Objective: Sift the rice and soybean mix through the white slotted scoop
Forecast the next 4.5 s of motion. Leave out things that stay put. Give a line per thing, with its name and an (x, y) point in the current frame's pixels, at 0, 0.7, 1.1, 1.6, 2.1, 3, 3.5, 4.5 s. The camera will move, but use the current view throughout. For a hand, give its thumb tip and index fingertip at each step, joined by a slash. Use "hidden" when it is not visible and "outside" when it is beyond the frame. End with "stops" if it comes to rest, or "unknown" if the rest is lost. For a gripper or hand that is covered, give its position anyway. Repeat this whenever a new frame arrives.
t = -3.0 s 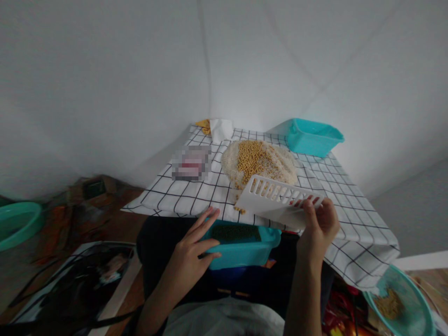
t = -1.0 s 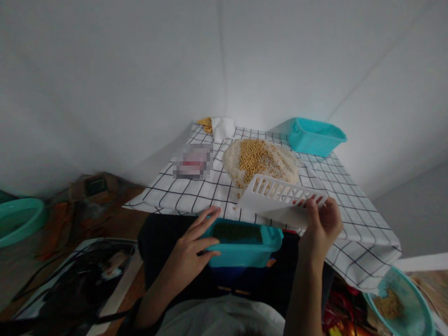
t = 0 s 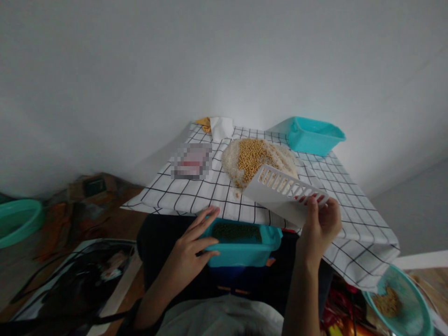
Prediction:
white slotted scoop: (284, 195) (277, 195) (276, 197) (274, 201) (273, 199) (281, 170) (272, 173) (273, 184)
right hand: (312, 198)/(312, 206) (307, 199)/(305, 204) (307, 200)/(306, 205) (304, 200)/(305, 207) (303, 198)/(302, 206) (307, 174)/(303, 180) (299, 175)/(297, 180) (303, 186)/(301, 191)

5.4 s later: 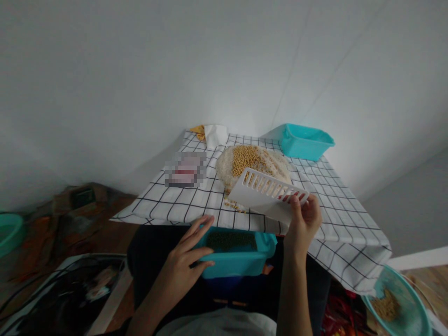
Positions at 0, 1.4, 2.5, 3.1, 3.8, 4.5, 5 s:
white slotted scoop: (267, 194) (275, 205) (276, 209) (280, 201) (284, 200) (272, 201) (271, 204)
right hand: (295, 196)/(295, 202) (303, 203)/(306, 210) (303, 204)/(307, 211) (310, 204)/(310, 209) (313, 203)/(314, 209) (300, 203)/(301, 209) (300, 203)/(301, 210)

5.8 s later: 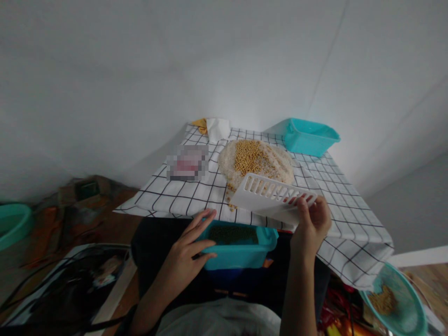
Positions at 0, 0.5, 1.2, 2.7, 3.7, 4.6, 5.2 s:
white slotted scoop: (272, 198) (269, 200) (277, 199) (265, 197) (259, 199) (297, 171) (277, 195)
right hand: (301, 198)/(301, 206) (297, 198)/(299, 208) (307, 200)/(308, 207) (295, 197)/(295, 205) (288, 197)/(288, 204) (318, 180)/(322, 184) (302, 190)/(305, 187)

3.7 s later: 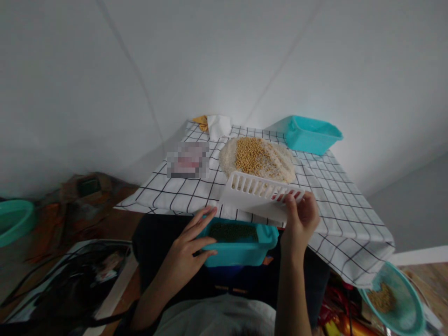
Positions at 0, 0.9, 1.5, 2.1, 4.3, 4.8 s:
white slotted scoop: (260, 197) (299, 169) (278, 193) (302, 168) hidden (264, 150)
right hand: (290, 195)/(289, 202) (321, 179)/(324, 182) (304, 188)/(307, 185) (328, 175)/(331, 179) unknown

